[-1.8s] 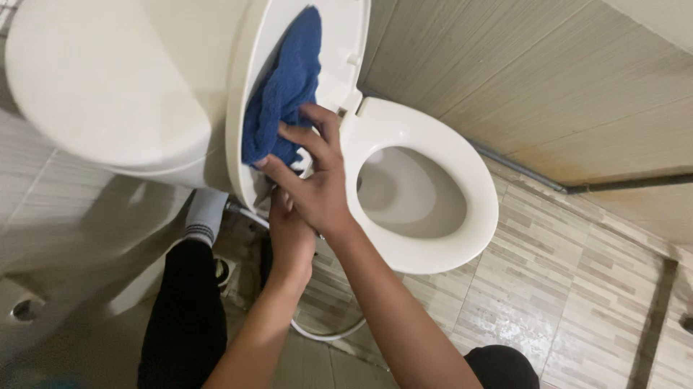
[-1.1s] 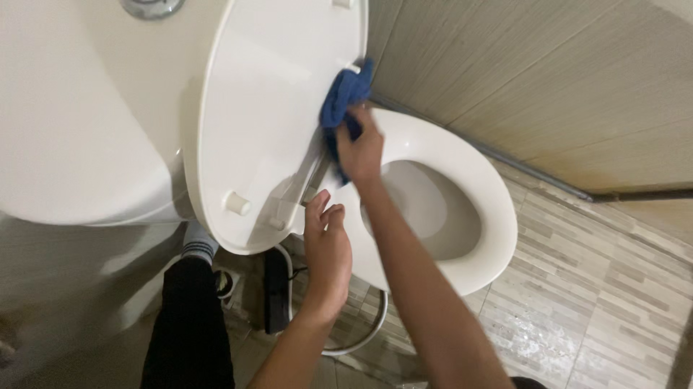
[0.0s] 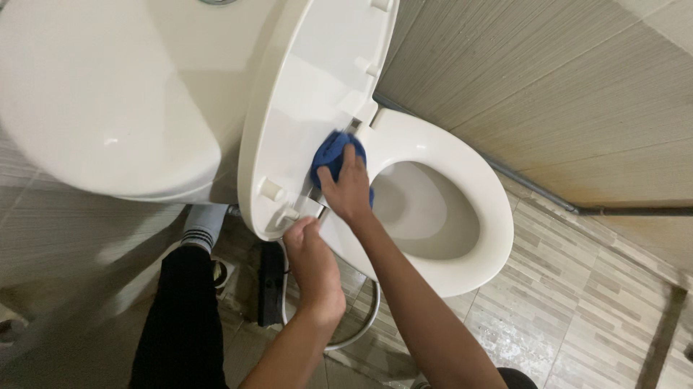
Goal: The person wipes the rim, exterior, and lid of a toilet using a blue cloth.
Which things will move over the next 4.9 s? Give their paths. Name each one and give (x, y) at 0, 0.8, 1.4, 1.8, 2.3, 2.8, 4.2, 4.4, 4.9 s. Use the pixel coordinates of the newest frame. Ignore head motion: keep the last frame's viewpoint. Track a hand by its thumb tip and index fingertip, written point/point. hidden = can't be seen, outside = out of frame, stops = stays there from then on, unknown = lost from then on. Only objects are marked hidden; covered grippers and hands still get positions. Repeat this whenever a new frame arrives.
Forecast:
blue cloth: (338, 162) (309, 209) (308, 234) (399, 272) (415, 270) (488, 213) (351, 225) (349, 217) (366, 141)
left hand: (313, 226)/(314, 219) (237, 235)/(269, 211) (250, 238)/(279, 213) (315, 248)/(318, 240) (383, 265)/(372, 241) (381, 253)/(363, 231) (371, 232)/(366, 206) (369, 220)/(364, 191) (389, 145)/(387, 115)
right hand: (323, 168)/(343, 147) (303, 198)/(316, 185) (308, 181)/(292, 203) (432, 258)/(407, 248) (396, 283)/(404, 259) (480, 195)/(501, 182) (494, 245)/(490, 256) stops

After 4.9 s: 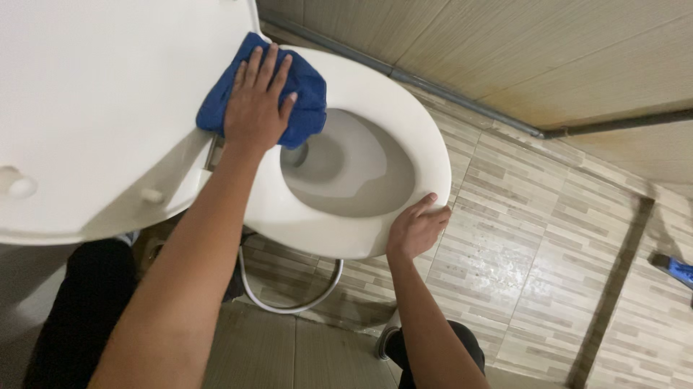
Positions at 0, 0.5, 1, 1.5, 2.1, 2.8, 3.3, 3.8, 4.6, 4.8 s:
blue cloth: (266, 93) (252, 105) (246, 111) (246, 134) (313, 234) (265, 183) (242, 152) (251, 105) (418, 127) (388, 95)
left hand: (296, 93)/(286, 54) (272, 135)/(263, 97) (278, 145)/(280, 122) (276, 156)/(263, 131) (329, 264)/(334, 228) (292, 185)/(263, 157) (250, 172)/(265, 137) (285, 120)/(270, 85) (443, 150)/(447, 124) (404, 120)/(411, 88)

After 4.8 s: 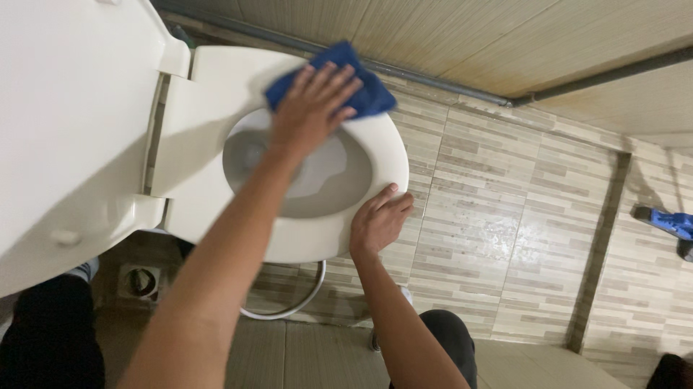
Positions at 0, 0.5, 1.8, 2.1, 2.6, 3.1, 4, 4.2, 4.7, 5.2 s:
blue cloth: (331, 86) (192, 160) (377, 203) (368, 154) (309, 98) (375, 205) (374, 193) (375, 197) (321, 240) (220, 236)
left hand: (353, 112)/(356, 77) (223, 173)/(212, 142) (244, 205)/(229, 213) (232, 193)/(225, 203) (235, 192)/(226, 204) (235, 193)/(227, 207) (234, 186)/(227, 203) (237, 187)/(230, 203) (198, 257)/(201, 261) (209, 236)/(207, 249)
right hand: (395, 185)/(400, 194) (399, 184)/(403, 193) (367, 201)/(383, 173) (359, 142)/(388, 110) (285, 127)/(289, 65) (356, 201)/(408, 181) (358, 187)/(411, 172) (362, 188)/(413, 173) (298, 239)/(327, 214) (194, 259)/(192, 208)

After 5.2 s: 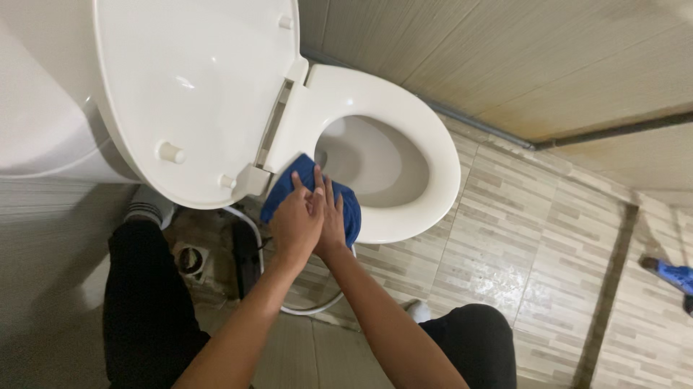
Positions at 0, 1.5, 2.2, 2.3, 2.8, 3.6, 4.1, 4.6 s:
blue cloth: (312, 202) (363, 222) (368, 217) (354, 214) (320, 208) (286, 175) (283, 118) (291, 125)
left hand: (321, 190)/(312, 204) (329, 194)/(322, 188) (333, 200)/(328, 193) (331, 198)/(324, 191) (329, 202)/(320, 195) (295, 189)/(293, 159) (294, 132)/(295, 98) (305, 151)/(285, 109)
right hand: (287, 219)/(297, 176) (342, 255)/(337, 213) (329, 249)/(338, 197) (316, 241)/(325, 194) (347, 206)/(355, 177) (416, 188)/(435, 187) (417, 189)/(435, 187) (416, 186)/(435, 182)

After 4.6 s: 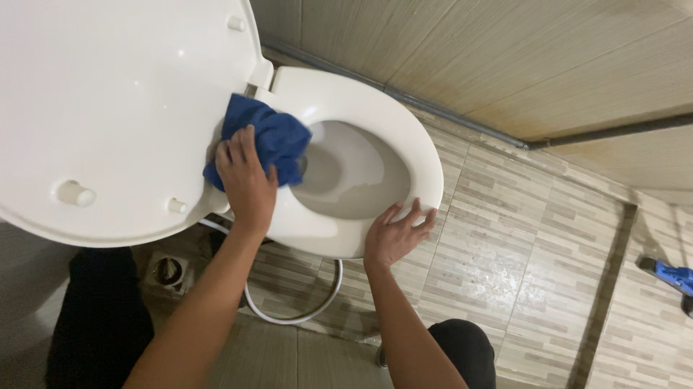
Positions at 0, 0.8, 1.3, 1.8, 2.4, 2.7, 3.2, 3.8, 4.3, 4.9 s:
blue cloth: (258, 140) (253, 159) (318, 85) (415, 136) (269, 186) (278, 202) (329, 229) (427, 205) (411, 143) (327, 236)
left hand: (276, 167)/(249, 124) (280, 185)/(275, 153) (341, 94)/(335, 65) (424, 157)/(438, 134) (291, 205)/(284, 178) (300, 225)/(294, 198) (286, 220)/(263, 201) (312, 230)/(301, 196) stops
right hand: (398, 203)/(420, 197) (400, 207)/(420, 201) (401, 210)/(417, 203) (409, 215)/(418, 202) (410, 214)/(419, 202) (409, 213)/(421, 201) (296, 258)/(308, 214) (409, 201)/(419, 179) (386, 144)/(418, 109) (299, 248)/(316, 216)

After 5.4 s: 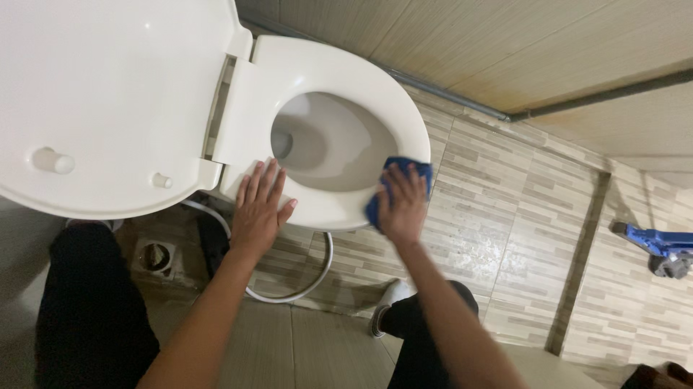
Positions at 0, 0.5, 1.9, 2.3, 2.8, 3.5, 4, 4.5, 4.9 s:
blue cloth: (400, 190) (339, 212) (397, 193) (396, 192) (395, 188) (401, 186) stops
left hand: (297, 201)/(283, 168) (294, 203)/(282, 169) (345, 239)/(336, 216) (333, 215)/(324, 196) (302, 220)/(303, 196) (294, 215)/(304, 193) stops
right hand: (381, 185)/(385, 170) (317, 208)/(320, 186) (376, 188)/(377, 181) (376, 187)/(378, 181) (376, 184)/(378, 178) stops

